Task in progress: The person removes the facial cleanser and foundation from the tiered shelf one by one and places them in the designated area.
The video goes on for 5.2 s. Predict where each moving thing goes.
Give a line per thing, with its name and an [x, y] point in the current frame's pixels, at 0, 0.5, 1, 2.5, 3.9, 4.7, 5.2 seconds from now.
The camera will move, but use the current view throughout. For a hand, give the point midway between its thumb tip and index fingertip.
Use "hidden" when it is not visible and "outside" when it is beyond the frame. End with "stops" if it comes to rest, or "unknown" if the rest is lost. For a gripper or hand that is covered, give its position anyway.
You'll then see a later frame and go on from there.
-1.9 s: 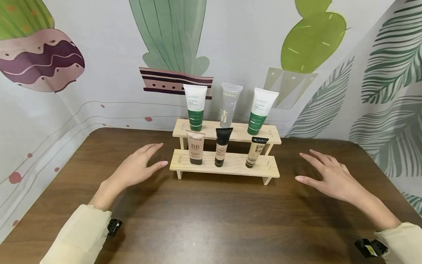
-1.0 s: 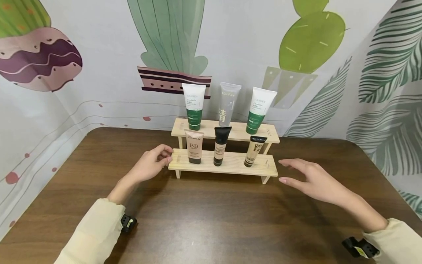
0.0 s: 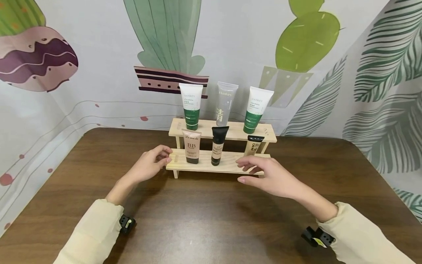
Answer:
pink BB cream tube: [192, 147] [192, 147] [192, 147] [192, 147] [188, 152] [201, 163] [237, 171]
right hand: [239, 172] [217, 166] [203, 164] [194, 158] [190, 158] [204, 172] [240, 178]

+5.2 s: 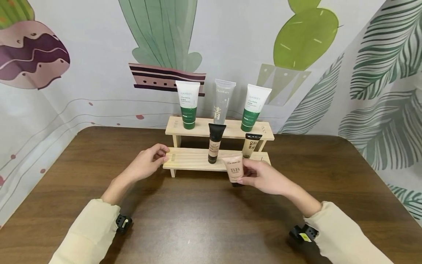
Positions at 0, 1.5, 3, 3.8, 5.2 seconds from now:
pink BB cream tube: [235, 169] [293, 152] [290, 153] [289, 152] [286, 148]
right hand: [238, 176] [296, 159] [296, 154] [297, 153] [292, 150]

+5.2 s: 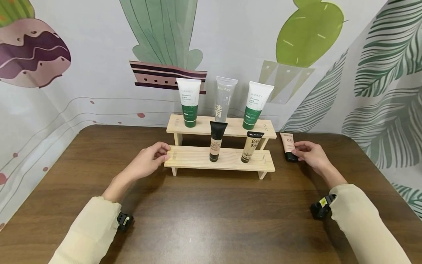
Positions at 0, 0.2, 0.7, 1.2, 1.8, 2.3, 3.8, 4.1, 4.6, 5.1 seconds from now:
right hand: [295, 148] [295, 147] [296, 148] [297, 150] [298, 150] [301, 151] [256, 171] [244, 172] [227, 164] [220, 157]

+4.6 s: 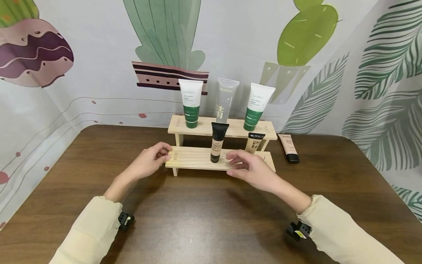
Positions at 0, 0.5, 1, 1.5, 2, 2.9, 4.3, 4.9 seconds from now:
black and beige foundation tube: [218, 142] [218, 142] [217, 143] [217, 143] [216, 144] [222, 151] [264, 165] [288, 160]
right hand: [228, 165] [221, 158] [217, 153] [216, 152] [216, 154] [224, 162] [266, 176] [290, 170]

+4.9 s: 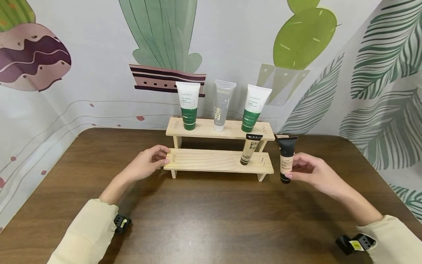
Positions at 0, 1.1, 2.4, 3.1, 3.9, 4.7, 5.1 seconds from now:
black and beige foundation tube: [286, 160] [307, 148] [308, 146] [307, 148] [303, 153] [303, 153] [301, 149]
right hand: [288, 170] [308, 159] [311, 155] [311, 155] [309, 153] [310, 157] [307, 153]

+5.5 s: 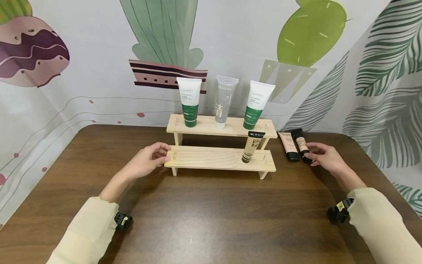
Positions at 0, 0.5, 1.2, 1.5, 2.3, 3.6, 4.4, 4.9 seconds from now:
right hand: [308, 149] [308, 150] [313, 151] [314, 152] [297, 152] [254, 160] [254, 157] [261, 158]

